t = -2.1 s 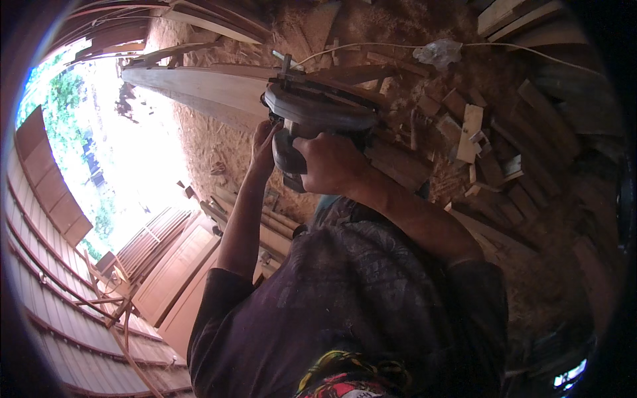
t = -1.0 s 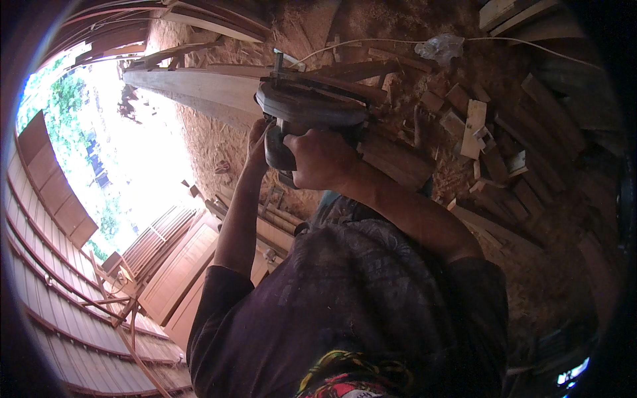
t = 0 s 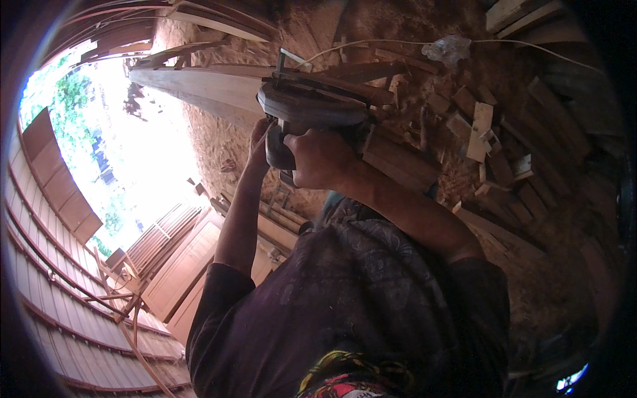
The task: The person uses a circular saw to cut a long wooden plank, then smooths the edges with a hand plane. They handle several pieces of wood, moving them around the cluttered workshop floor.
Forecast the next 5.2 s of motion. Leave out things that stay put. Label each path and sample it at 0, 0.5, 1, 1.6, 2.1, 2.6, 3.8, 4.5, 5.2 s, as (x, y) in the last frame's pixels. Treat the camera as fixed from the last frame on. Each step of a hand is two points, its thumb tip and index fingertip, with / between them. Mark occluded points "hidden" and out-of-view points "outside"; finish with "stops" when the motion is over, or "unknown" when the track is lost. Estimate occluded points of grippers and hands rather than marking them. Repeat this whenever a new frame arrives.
teal circular saw: (304, 119) (302, 119) (301, 118) (300, 118) (299, 117) (300, 116) (294, 116) (371, 145) (467, 242)
left hand: (272, 122)/(277, 119) (272, 121)/(276, 118) (271, 121)/(276, 118) (272, 120)/(275, 118) (271, 120)/(274, 118) (268, 118)/(273, 115) (271, 117)/(273, 112) (346, 121)/(328, 113) (331, 155)/(330, 150)
right hand: (299, 167)/(297, 150) (298, 166)/(296, 151) (298, 166)/(293, 148) (297, 167)/(291, 146) (295, 165)/(292, 146) (290, 165)/(292, 144) (290, 158)/(287, 137) (385, 160)/(389, 146) (473, 243)/(478, 243)

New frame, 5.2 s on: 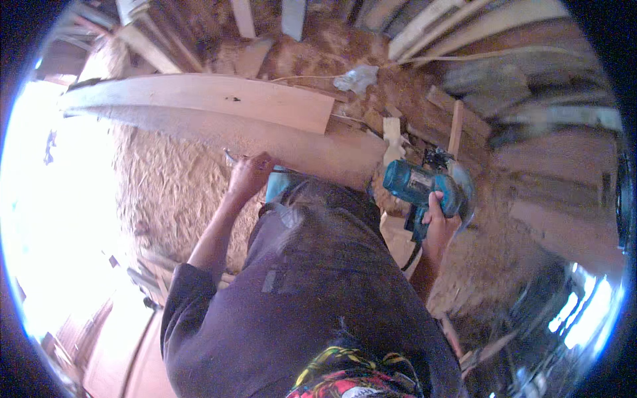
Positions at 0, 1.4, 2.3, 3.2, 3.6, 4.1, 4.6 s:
teal circular saw: (430, 189) (317, 255) (323, 216) (298, 221) (298, 221) hidden hidden
long pale wooden plank with a knot: (194, 94) (194, 94) (194, 94) (194, 94) (194, 94) (194, 94) (157, 132)
left hand: (272, 163)/(269, 161) (298, 155)/(320, 132) (282, 146)/(307, 127) (301, 180)/(319, 160) (175, 213)/(172, 211) (206, 192)/(209, 188) (231, 162)/(242, 156)
right hand: (432, 195)/(436, 194) (314, 249)/(315, 252) (307, 218)/(315, 218) (289, 244)/(286, 245) (272, 219)/(273, 217) (335, 95)/(356, 76) (304, 143)/(321, 129)

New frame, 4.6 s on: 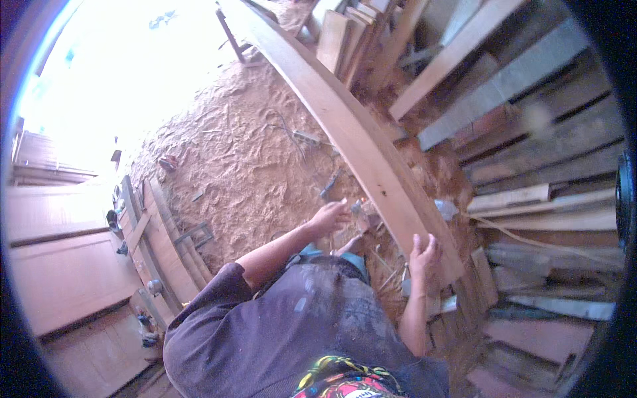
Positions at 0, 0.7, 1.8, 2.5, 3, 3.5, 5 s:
long pale wooden plank with a knot: (343, 129) (286, 148) (357, 161) (355, 159) (345, 147) (357, 157) (333, 138)
left hand: (345, 202)/(350, 205) (303, 202)/(316, 214) (302, 212)/(306, 215) (349, 163)/(344, 161) (348, 166)/(321, 146) (377, 207)/(350, 185) (303, 221)/(306, 219)
right hand: (416, 235)/(429, 233) (340, 283)/(350, 273) (407, 251)/(424, 236) (401, 257)/(416, 236) (389, 260)/(417, 228) (413, 285)/(437, 264) (365, 252)/(383, 239)

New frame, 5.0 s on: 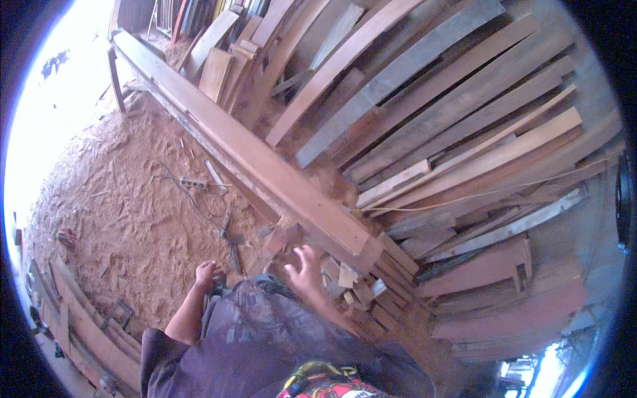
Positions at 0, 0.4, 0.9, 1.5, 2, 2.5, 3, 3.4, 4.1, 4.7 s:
wood-handled chisel: (226, 221) (226, 221) (226, 221) (226, 221) (235, 223) (255, 219) (244, 259) (243, 247) (236, 262) (234, 298)
dark hatchet: (235, 251) (235, 251) (235, 251) (235, 251) (235, 251) (235, 251) (235, 251) (241, 249) (232, 268) (211, 282)
left hand: (217, 262)/(218, 261) (196, 284)/(198, 283) (195, 301)/(195, 301) (229, 313)/(219, 311) (213, 302)/(208, 299) (212, 298)/(207, 295) (212, 299)/(207, 296) (218, 301)/(214, 300) (228, 299)/(221, 278) (221, 294)/(225, 278)
right hand: (290, 266)/(301, 249) (298, 320)/(297, 319) (283, 281)/(285, 278) (237, 249)/(239, 254) (233, 222)/(237, 224) (252, 219)/(257, 218) (243, 265)/(248, 260) (240, 252)/(243, 253) (237, 278)/(238, 278) (218, 291)/(214, 291)

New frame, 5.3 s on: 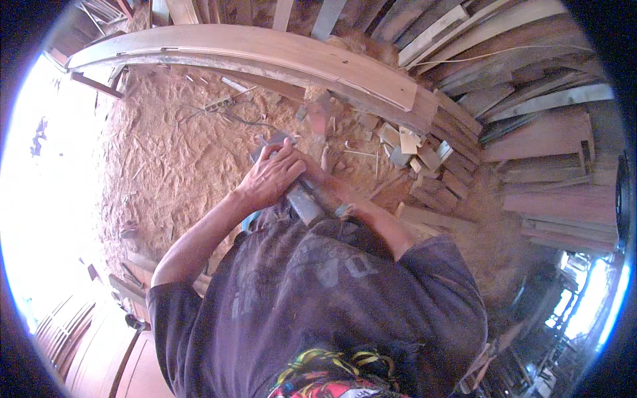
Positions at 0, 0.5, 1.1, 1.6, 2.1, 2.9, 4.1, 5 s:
wood-handled chisel: (314, 189) (344, 158) (253, 125) (259, 94) (274, 108) (320, 93) (323, 95) (331, 90)
dark hatchet: (291, 179) (356, 121) (433, 126) (431, 131) (430, 129) (431, 128) (432, 129) (401, 84)
left hand: (292, 179)/(302, 167) (336, 154)/(340, 133) (263, 105)/(267, 115) (260, 70)/(272, 81) (262, 88)/(268, 92) (349, 83)/(343, 80) (348, 86)/(343, 82) (357, 86)/(352, 78)
right hand: (294, 152)/(282, 165) (340, 109)/(337, 110) (417, 111)/(420, 117) (421, 114)/(420, 118) (417, 114)/(419, 118) (416, 114)/(420, 120) (418, 115)/(421, 121) (398, 90)/(400, 76)

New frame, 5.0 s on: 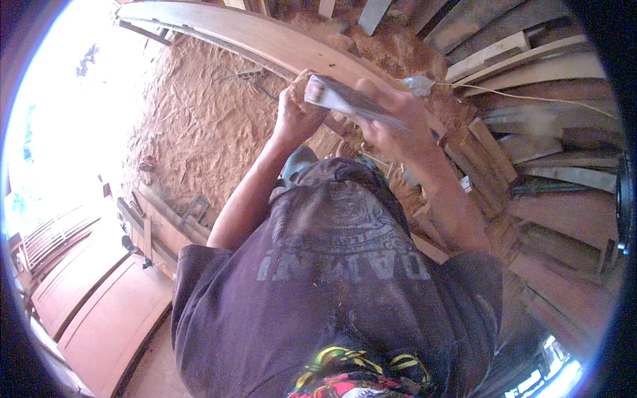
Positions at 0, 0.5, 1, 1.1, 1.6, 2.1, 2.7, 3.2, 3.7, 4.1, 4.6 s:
wood-handled chisel: (304, 95) (320, 93) (336, 106) (358, 120) (371, 121) (365, 104) (361, 108) (330, 110) (282, 161) (272, 152) (279, 135)
dark hatchet: (358, 104) (379, 93) (385, 109) (414, 117) (453, 142) (455, 119) (437, 115) (439, 159) (427, 159) (424, 156) (430, 146)
left hand: (328, 95)/(326, 85) (343, 97)/(338, 81) (355, 111)/(347, 98) (366, 127)/(357, 111) (376, 130)/(369, 109) (370, 110)/(360, 94) (360, 117)/(351, 93) (332, 122)/(327, 93) (292, 166)/(284, 155) (287, 149)/(277, 145) (293, 136)/(286, 125)
right hand: (358, 110)/(364, 94) (364, 103)/(368, 91) (370, 119)/(379, 107) (384, 126)/(394, 113) (419, 145)/(425, 145) (415, 126)/(423, 125) (394, 119)/(403, 102) (422, 144)/(429, 150) (412, 151)/(427, 155) (409, 151)/(425, 154) (414, 153)/(436, 147)

